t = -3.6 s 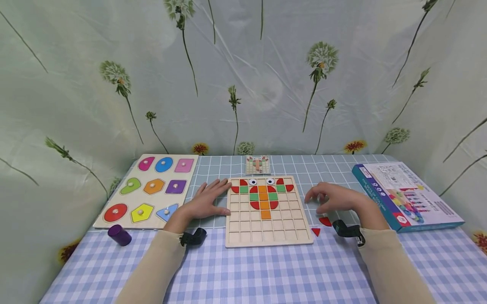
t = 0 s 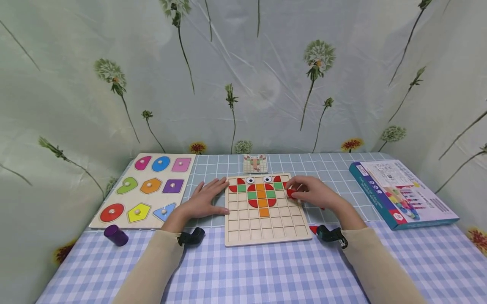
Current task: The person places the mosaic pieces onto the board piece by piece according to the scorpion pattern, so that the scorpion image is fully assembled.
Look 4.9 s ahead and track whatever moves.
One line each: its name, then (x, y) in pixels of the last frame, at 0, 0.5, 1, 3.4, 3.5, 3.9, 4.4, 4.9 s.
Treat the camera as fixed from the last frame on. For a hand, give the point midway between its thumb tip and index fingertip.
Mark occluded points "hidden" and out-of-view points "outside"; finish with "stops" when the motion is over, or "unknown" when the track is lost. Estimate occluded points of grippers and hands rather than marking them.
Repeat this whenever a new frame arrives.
red quarter-circle mosaic piece: (291, 193) (275, 203) (268, 214) (266, 222) stops
right hand: (287, 194) (272, 205) (264, 215) (291, 202) (296, 202) (307, 202) (318, 207) (313, 205)

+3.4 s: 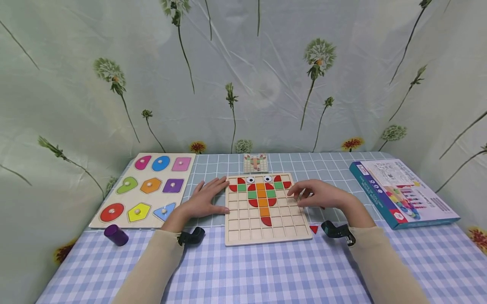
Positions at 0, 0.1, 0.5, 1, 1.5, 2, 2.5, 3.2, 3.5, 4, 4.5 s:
red triangle mosaic piece: (322, 206) (322, 206) (322, 206) (323, 206) (315, 203) (308, 200) (302, 195) (285, 202) (280, 207) (275, 212) (275, 219)
right hand: (292, 202) (296, 201) (308, 202) (319, 207) (314, 205) (307, 201) (301, 195) (283, 202) (278, 207) (274, 212) (273, 220)

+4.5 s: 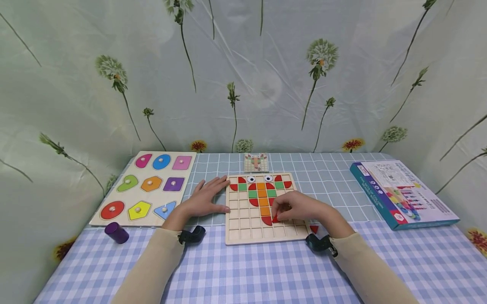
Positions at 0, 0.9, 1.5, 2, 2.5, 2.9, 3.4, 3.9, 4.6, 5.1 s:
red triangle mosaic piece: (314, 229) (314, 229) (314, 229) (314, 229) (314, 229) (314, 228) (313, 225) (311, 216) (295, 217) (284, 224)
right hand: (274, 219) (274, 223) (282, 216) (301, 219) (309, 226) (312, 230) (311, 228) (310, 220) (292, 221) (280, 229)

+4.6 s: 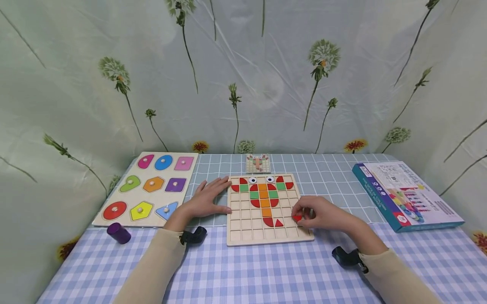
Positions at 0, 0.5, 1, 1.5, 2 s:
red triangle mosaic piece: (297, 218) (286, 226) (281, 230) stops
right hand: (294, 223) (281, 230) (278, 235) stops

